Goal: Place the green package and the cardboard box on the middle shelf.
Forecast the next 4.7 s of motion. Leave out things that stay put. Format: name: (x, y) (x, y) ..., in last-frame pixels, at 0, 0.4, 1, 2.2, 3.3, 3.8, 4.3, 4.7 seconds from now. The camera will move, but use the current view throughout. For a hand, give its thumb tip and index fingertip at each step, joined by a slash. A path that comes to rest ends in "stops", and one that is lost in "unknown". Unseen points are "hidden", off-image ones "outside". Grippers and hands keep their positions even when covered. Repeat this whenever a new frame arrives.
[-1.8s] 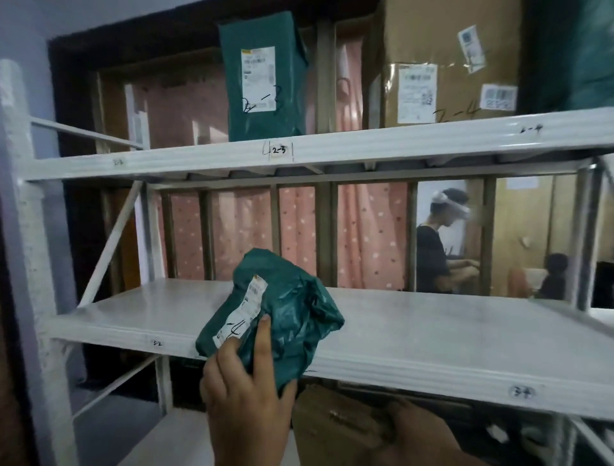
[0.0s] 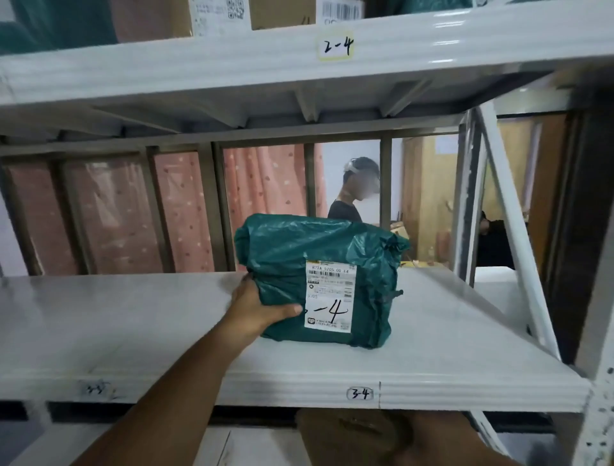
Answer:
flat printed cardboard box: hidden hidden hidden hidden outside (114, 317) (357, 249) (423, 257)

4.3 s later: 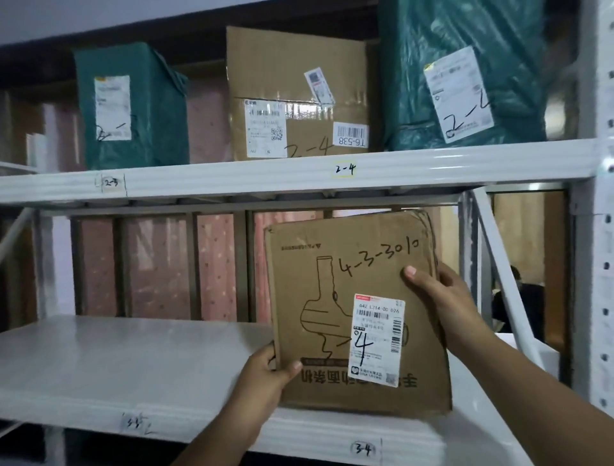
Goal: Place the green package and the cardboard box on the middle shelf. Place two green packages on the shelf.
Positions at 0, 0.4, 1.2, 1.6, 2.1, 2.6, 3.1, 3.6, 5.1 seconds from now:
flat printed cardboard box: (357, 313) (414, 321) (404, 304) (400, 303) (401, 301) (401, 300) (395, 309) hidden hidden
left hand: (300, 362)/(299, 341) (356, 357)/(331, 316) (358, 340)/(335, 311) (355, 339)/(335, 313) (353, 341)/(333, 318) (340, 356)/(320, 331) (202, 361)/(190, 344) outside outside
right hand: (405, 271)/(406, 261) (446, 316)/(457, 287) (444, 347)/(456, 312) (444, 343)/(458, 312) (446, 346)/(451, 331) (445, 352)/(475, 323) (291, 353)/(298, 318) outside/(71, 457) outside

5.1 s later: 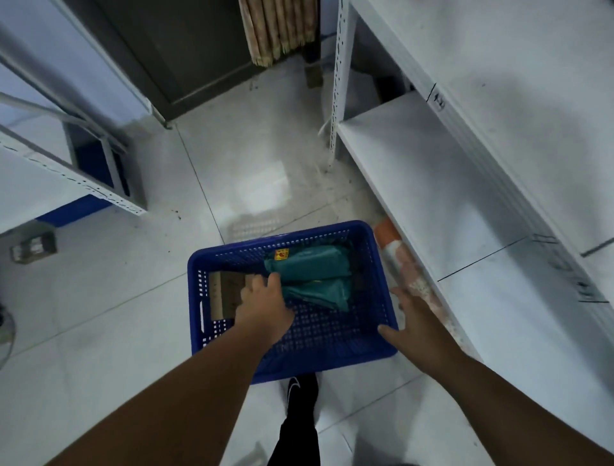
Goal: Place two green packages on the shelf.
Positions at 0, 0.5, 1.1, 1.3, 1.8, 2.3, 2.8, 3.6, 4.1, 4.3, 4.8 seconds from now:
green package marked 3-2: (319, 294) (319, 294) (319, 294) (319, 294) (326, 297) (340, 306) (344, 280) outside hidden hidden hidden
green package marked 2-4: (309, 263) (309, 263) (309, 263) (314, 260) (305, 273) (316, 275) (319, 246) (219, 278) hidden hidden hidden
left hand: (290, 309)/(277, 277) (306, 291)/(303, 267) (319, 281)/(314, 248) (322, 278)/(318, 245) (310, 281)/(314, 261) (308, 287)/(304, 265) (303, 265)/(293, 240) (224, 256)/(194, 200) unknown
right hand: (375, 326)/(388, 284) (358, 321)/(371, 297) (343, 309)/(364, 292) (338, 299)/(361, 293) (341, 309)/(341, 305) (349, 319)/(347, 320) (378, 310)/(372, 305) (523, 289)/(517, 261) unknown

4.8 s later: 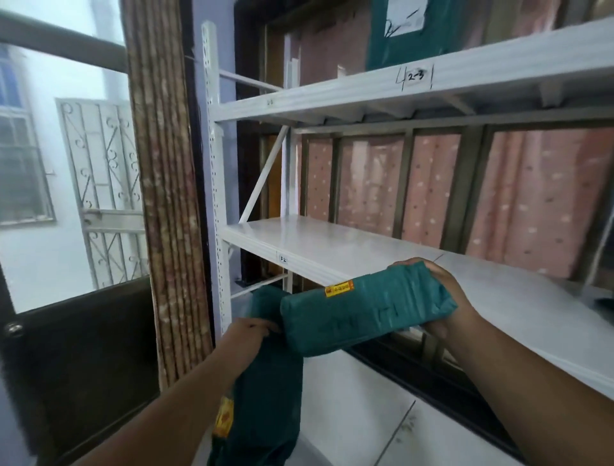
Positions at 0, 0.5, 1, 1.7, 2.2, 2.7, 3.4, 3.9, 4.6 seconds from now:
green package marked 3-2: (366, 307) (391, 293) (371, 294) (410, 316) (415, 346) (388, 337) (198, 298) (212, 267) (315, 195)
green package marked 2-4: (261, 384) (314, 377) (302, 333) (342, 329) (345, 296) (321, 359) (151, 236) (169, 224) (238, 234)
left hand: (267, 328)/(280, 332) (323, 276)/(309, 295) (328, 241)/(313, 250) (395, 246)/(371, 252) (393, 279)/(391, 307) (380, 264)/(353, 284) (187, 240)/(195, 255) (194, 213)/(201, 236) (230, 208)/(230, 190)
right hand: (401, 280)/(396, 271) (446, 270)/(432, 259) (420, 331)/(395, 287) (433, 349)/(443, 294) (447, 386)/(460, 358) (426, 355)/(417, 345) (205, 315)/(227, 292) (206, 278)/(210, 265) (307, 197)/(312, 195)

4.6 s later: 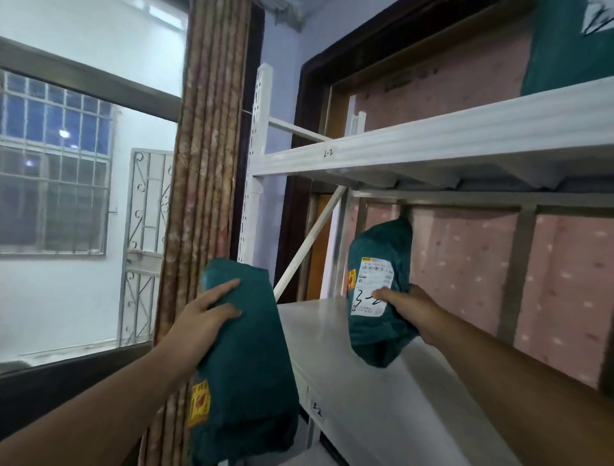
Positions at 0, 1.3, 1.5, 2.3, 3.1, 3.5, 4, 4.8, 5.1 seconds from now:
green package marked 3-2: (381, 291) (365, 312) (371, 304) stops
green package marked 2-4: (245, 360) (244, 325) (243, 314) (337, 281) (506, 376) (538, 398) outside outside outside
left hand: (240, 312)/(245, 280) (225, 303)/(207, 255) (205, 287)/(166, 238) (174, 265)/(185, 259) outside/(546, 368) unknown
right hand: (369, 297)/(376, 291) (303, 302)/(325, 277) (173, 359)/(208, 294) (243, 338)/(261, 248) outside unknown

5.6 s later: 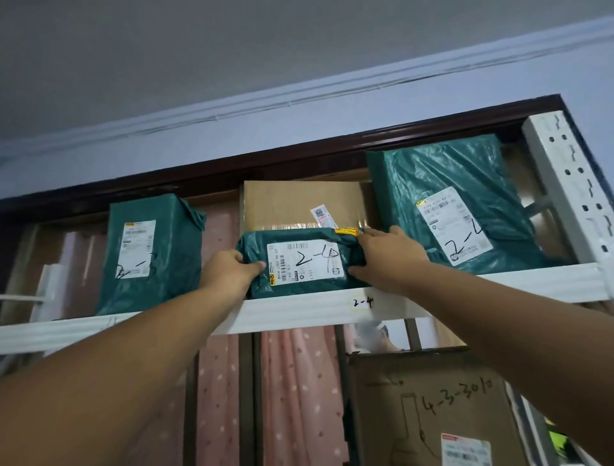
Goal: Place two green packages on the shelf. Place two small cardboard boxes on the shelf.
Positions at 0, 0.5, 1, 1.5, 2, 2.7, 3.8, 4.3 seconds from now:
green package marked 2-4: (302, 260) (293, 260) (317, 252) (317, 252) hidden hidden hidden hidden
left hand: (265, 263)/(254, 273) (270, 245)/(230, 245) (173, 254)/(131, 251) outside unknown
right hand: (348, 268)/(359, 242) (335, 251)/(352, 212) (229, 241)/(249, 190) outside outside unknown

